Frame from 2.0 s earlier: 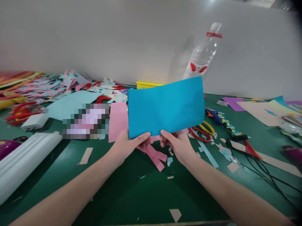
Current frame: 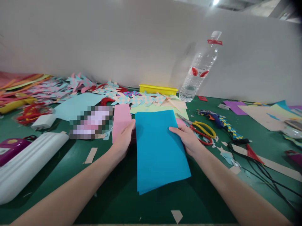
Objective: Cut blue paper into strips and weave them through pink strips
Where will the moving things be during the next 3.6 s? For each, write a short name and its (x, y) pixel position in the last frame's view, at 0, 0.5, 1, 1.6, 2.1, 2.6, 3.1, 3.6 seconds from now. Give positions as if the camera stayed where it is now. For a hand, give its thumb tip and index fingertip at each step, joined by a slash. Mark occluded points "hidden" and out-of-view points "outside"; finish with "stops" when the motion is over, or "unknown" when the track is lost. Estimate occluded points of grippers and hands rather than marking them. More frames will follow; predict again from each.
blue paper sheet: (160, 148) (161, 146) (160, 149) (158, 150) (150, 149) (150, 159) (147, 161) (146, 159)
right hand: (169, 127)/(167, 127) (168, 127)/(166, 127) (167, 129)/(165, 128) (165, 130)/(164, 129) (168, 128)/(164, 135) (170, 125)/(172, 139) (172, 124)/(174, 137) (169, 132)/(177, 137)

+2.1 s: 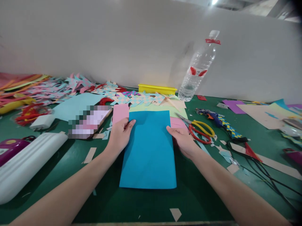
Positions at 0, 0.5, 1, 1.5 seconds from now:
blue paper sheet: (149, 148) (149, 158) (146, 160) (145, 159)
left hand: (136, 121)/(128, 130) (139, 123)/(130, 132) stops
right hand: (167, 127)/(162, 135) (169, 124)/(171, 138) (171, 123)/(173, 136) (168, 132)/(175, 136)

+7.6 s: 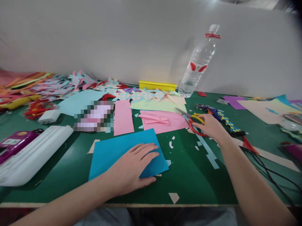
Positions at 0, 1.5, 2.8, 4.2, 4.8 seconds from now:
blue paper sheet: (126, 154) (138, 131) stops
red and yellow scissors: (193, 120) (192, 127) (189, 124) (187, 137) (183, 138)
left hand: (155, 179)/(159, 157) (156, 128)/(159, 120) (142, 114)/(145, 110) (154, 133)/(159, 126) (155, 134)/(163, 128)
right hand: (194, 123)/(197, 117) (192, 133)/(189, 120) (191, 130)/(190, 117) (194, 143)/(184, 132) (188, 146)/(179, 131)

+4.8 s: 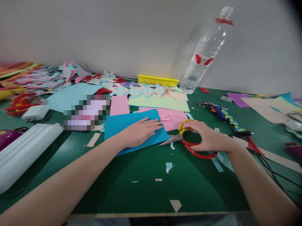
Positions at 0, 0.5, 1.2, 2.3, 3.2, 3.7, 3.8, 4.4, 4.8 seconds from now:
blue paper sheet: (135, 131) (136, 131) (135, 131) (135, 131) (136, 131) (135, 131) (136, 131) (142, 129) (145, 129)
red and yellow scissors: (186, 139) (188, 139) (185, 140) (179, 143) (173, 146) (175, 147) (176, 146) (184, 143) (182, 142)
left hand: (155, 134)/(164, 128) (157, 140)/(168, 136) (151, 134)/(167, 134) (151, 133)/(167, 132) (152, 134)/(165, 133) (156, 135)/(160, 130) (157, 134)/(159, 130) (151, 132)/(160, 131) (152, 131)/(161, 128)
right hand: (191, 147)/(181, 131) (193, 146)/(183, 133) (190, 148)/(181, 135) (184, 152)/(176, 138) (180, 154)/(172, 139) (181, 155)/(173, 140) (182, 154)/(173, 140) (191, 150)/(181, 136) (189, 150)/(180, 136)

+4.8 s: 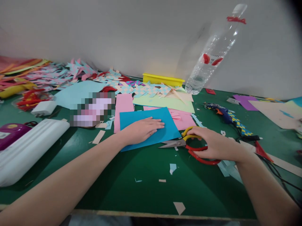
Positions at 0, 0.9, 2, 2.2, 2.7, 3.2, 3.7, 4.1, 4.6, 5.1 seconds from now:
red and yellow scissors: (187, 144) (180, 145) (172, 146) (172, 148) (170, 150) (165, 150) (161, 152) (156, 151) (154, 151) (154, 154)
left hand: (157, 131)/(166, 128) (155, 129)/(166, 128) (154, 128)/(165, 129) (154, 129)/(165, 128) (153, 128)/(165, 129) (154, 127)/(165, 128) (153, 127)/(165, 128) (151, 125)/(163, 123) stops
right hand: (195, 152)/(185, 137) (185, 153)/(176, 139) (177, 156)/(172, 141) (178, 157)/(172, 141) (177, 160)/(169, 143) (170, 160)/(165, 145) (167, 162)/(162, 146) (161, 162)/(156, 145) stops

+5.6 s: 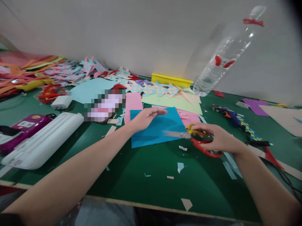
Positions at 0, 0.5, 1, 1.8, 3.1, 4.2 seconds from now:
blue paper sheet: (157, 127) (158, 127) (159, 125) (154, 114) (158, 113) (156, 131)
red and yellow scissors: (193, 137) (197, 119) (199, 120) (210, 121) stops
left hand: (157, 113)/(167, 114) (160, 120)/(168, 121) (166, 147)/(167, 127) (157, 127)/(157, 127) (148, 112)/(149, 108) (162, 123)/(158, 116)
right hand: (197, 143)/(189, 131) (198, 123)/(203, 117) (200, 118)/(206, 112) (197, 113)/(196, 110) (184, 117)/(189, 105) (179, 126)/(180, 110)

